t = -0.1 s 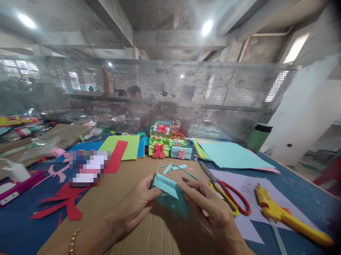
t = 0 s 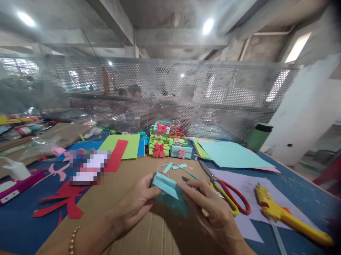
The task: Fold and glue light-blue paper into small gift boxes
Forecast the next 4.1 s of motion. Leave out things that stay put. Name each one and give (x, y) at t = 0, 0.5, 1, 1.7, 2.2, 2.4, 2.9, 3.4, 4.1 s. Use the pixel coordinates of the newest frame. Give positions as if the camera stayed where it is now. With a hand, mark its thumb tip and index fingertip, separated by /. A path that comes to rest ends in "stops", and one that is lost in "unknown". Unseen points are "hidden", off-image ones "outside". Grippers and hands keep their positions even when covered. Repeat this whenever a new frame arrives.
light-blue paper gift box: (170, 193) (171, 193) (170, 192) (172, 200) (169, 195) (168, 196) (168, 193) (174, 192) (175, 191)
left hand: (170, 187)/(171, 180) (171, 189)/(171, 181) (169, 187)/(170, 181) (171, 190)/(172, 185) (163, 191)/(169, 179) (166, 182)/(168, 182) (164, 177)/(166, 175) (164, 179)/(165, 173) (167, 184)/(170, 181)
right hand: (192, 196)/(177, 185) (186, 198)/(176, 184) (184, 201)/(175, 182) (187, 200)/(174, 194) (186, 205)/(174, 190) (187, 204)/(175, 190) (189, 202)/(176, 189) (190, 188)/(177, 185) (183, 194)/(181, 199)

